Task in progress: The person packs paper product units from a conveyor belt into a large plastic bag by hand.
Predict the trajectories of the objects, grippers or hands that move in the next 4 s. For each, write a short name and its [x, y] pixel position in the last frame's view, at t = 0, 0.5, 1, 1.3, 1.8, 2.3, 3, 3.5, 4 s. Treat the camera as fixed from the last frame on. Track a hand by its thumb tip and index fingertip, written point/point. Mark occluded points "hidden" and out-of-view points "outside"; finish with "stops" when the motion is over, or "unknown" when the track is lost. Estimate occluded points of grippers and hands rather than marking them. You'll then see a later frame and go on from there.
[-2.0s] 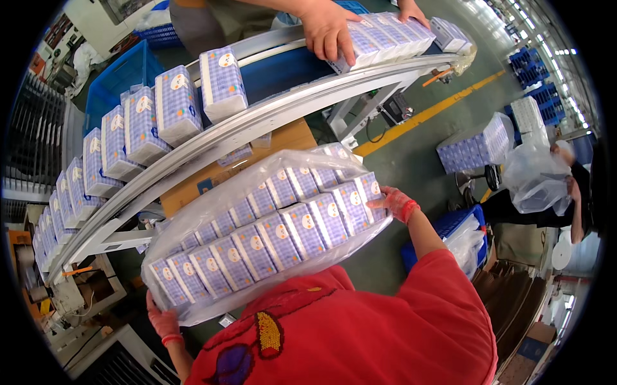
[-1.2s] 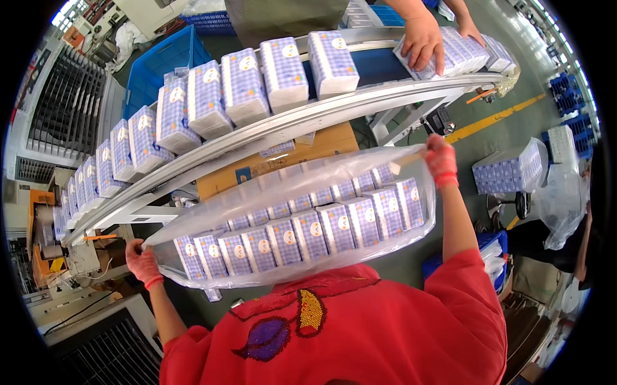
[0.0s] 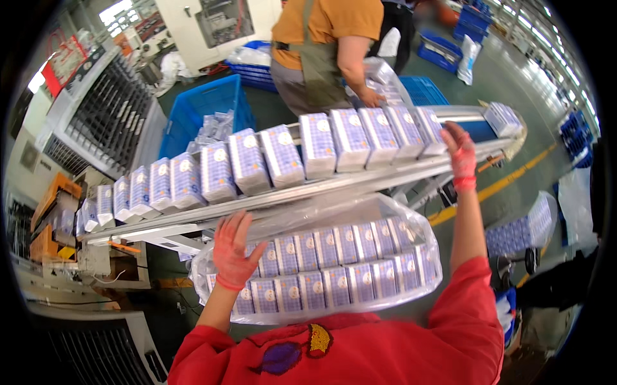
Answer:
row of purple tissue packs: [284, 157] [279, 155] [282, 154] [287, 155] [302, 154] [323, 155] [348, 145] [325, 163] [331, 309]
left hand: [262, 242]/[250, 216] [256, 182]/[244, 153] [198, 183]/[191, 163] [192, 178]/[172, 167] [237, 166]/[207, 143] [264, 156]/[234, 132] [301, 142]/[273, 111] [233, 168]/[191, 116] [248, 317]/[219, 278]
right hand: [442, 133]/[445, 122] [365, 130]/[385, 108] [378, 151]/[395, 117] [381, 131]/[403, 111] [389, 131]/[405, 105] [410, 124]/[419, 104] [443, 122]/[451, 102] [470, 141]/[479, 108] [419, 283]/[435, 245]

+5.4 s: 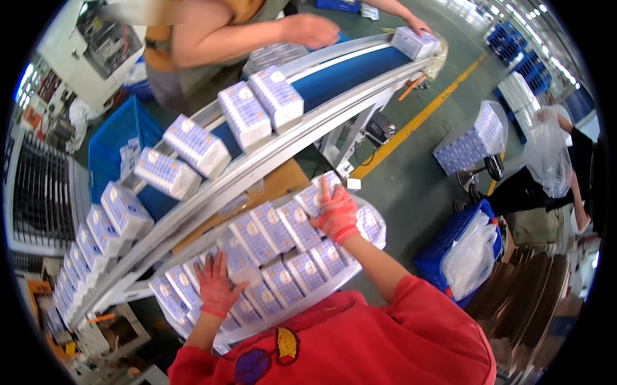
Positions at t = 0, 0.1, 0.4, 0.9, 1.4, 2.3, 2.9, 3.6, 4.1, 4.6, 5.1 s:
large clear plastic bag: [275, 265] [275, 265] [275, 265] [285, 251] [285, 252] [273, 253] [276, 253] [287, 251] [269, 253] [263, 254] [255, 256]
left hand: [246, 284]/[222, 254] [246, 286]/[226, 256] [260, 269]/[258, 254] [329, 194]/[312, 180] [340, 199]/[320, 180] [277, 215]/[267, 202] [177, 290]/[177, 290] [192, 303]/[186, 302] [157, 309]/[161, 307] [128, 320]/[125, 319] [188, 346]/[177, 341]
right hand: [314, 222]/[325, 179] [310, 224]/[322, 180] [313, 221]/[326, 179] [339, 203]/[333, 198] [344, 176]/[347, 174] [341, 178]/[345, 168] [167, 299]/[161, 274] [203, 315]/[187, 296] [279, 217]/[276, 206] [347, 147]/[350, 141] [371, 206]/[368, 197]

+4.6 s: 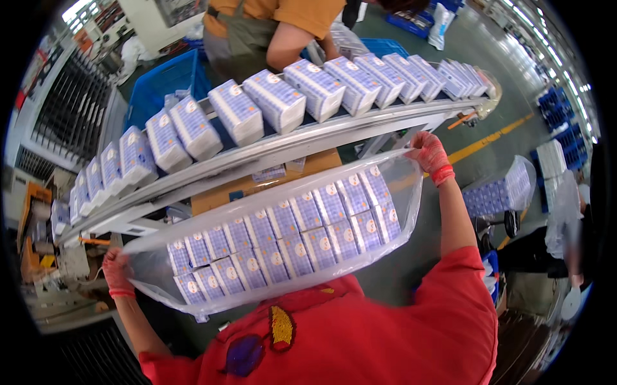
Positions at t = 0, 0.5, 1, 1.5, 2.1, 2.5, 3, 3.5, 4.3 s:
row of purple tissue packs: [234, 114] [234, 114] [229, 121] [191, 143] [177, 145] [203, 137] [221, 123] [239, 122] [278, 112]
left hand: [124, 253]/[121, 251] [176, 297]/[167, 289] [289, 174]/[277, 131] [144, 198]/[121, 171] [98, 197]/[94, 187] [114, 201]/[97, 184] [134, 172]/[114, 161] [155, 153]/[126, 144] [194, 139]/[167, 116]
right hand: [397, 155]/[401, 151] [403, 216]/[401, 208] [376, 74]/[379, 71] [276, 110]/[292, 84] [257, 135]/[266, 83] [205, 166]/[199, 116] [299, 100]/[327, 59] [320, 86]/[349, 59] [356, 85]/[368, 66]

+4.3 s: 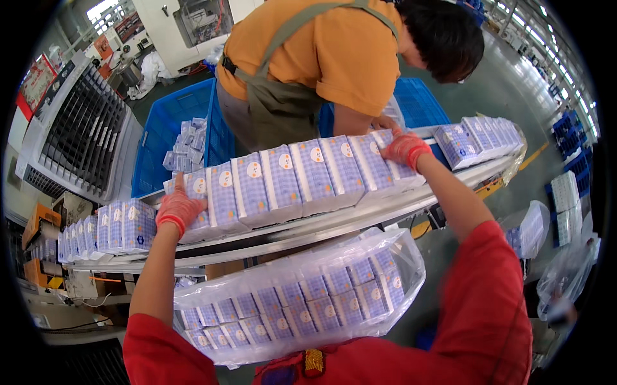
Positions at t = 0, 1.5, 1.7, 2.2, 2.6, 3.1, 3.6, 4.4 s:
large clear plastic bag: [299, 298] [299, 298] [299, 298] [299, 298] [342, 272] [344, 307] [309, 287] [319, 295]
row of purple tissue packs: [294, 181] [294, 328] [295, 325] [298, 320] [349, 302] [328, 321] [319, 314] [322, 322]
left hand: [204, 209]/[176, 177] [207, 352]/[172, 332] [174, 351]/[174, 340] [173, 344]/[159, 327] [397, 268]/[400, 243] [406, 297]/[400, 268] [209, 309]/[188, 292] [199, 357]/[191, 348]
right hand: [378, 157]/[393, 131] [383, 312]/[406, 273] [415, 300]/[421, 273] [406, 283]/[405, 271] [390, 282]/[394, 277] [467, 279]/[471, 277] [403, 234]/[406, 205] [221, 347]/[217, 321]

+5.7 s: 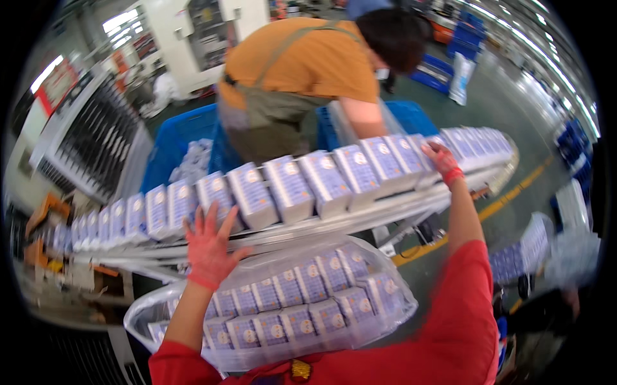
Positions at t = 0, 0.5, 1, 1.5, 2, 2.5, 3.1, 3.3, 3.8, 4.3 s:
row of purple tissue packs: [289, 190] [243, 200] [236, 195] [237, 195] [270, 186] [298, 182] [301, 179] [299, 167] [262, 342] [252, 291]
left hand: [248, 250]/[234, 209] [207, 235]/[188, 196] [250, 216]/[237, 189] [166, 213]/[146, 216] [199, 204]/[172, 181] [221, 198]/[198, 173] [227, 195]/[205, 166] [215, 185]/[188, 149] [182, 345]/[145, 306] [170, 295]/[155, 272]
right hand: [419, 150]/[428, 143] [339, 185]/[358, 145] [364, 162]/[392, 138] [344, 174]/[368, 144] [365, 164]/[385, 139] [378, 161]/[391, 139] [402, 159]/[414, 132] [423, 143]/[435, 113] [399, 294]/[416, 247] [339, 259]/[356, 224]

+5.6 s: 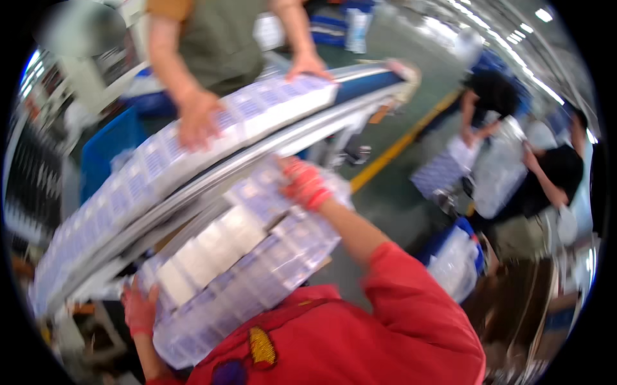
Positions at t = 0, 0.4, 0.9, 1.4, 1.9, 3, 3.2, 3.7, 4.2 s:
large clear plastic bag: [255, 274] [255, 274] [255, 274] [255, 274] [255, 274] [255, 274] [238, 278] [251, 273] [251, 264]
row of purple tissue packs: [217, 245] [250, 217] [253, 221] [245, 226] [241, 213] [207, 246] [216, 242] [225, 230] [230, 225]
left hand: [158, 292]/[131, 273] [192, 261]/[172, 248] [224, 258]/[196, 240] [239, 252]/[212, 232] [232, 262]/[217, 233] [136, 283]/[131, 282] [135, 285]/[139, 279] [148, 298]/[145, 293] [124, 290]/[129, 285]
right hand: [286, 187]/[282, 156] [296, 178]/[300, 154] [281, 185]/[288, 176] [274, 217]/[277, 194] [279, 222]/[260, 203] [238, 213]/[241, 188] [247, 227]/[248, 211] [270, 213]/[264, 191] [304, 189]/[302, 166]

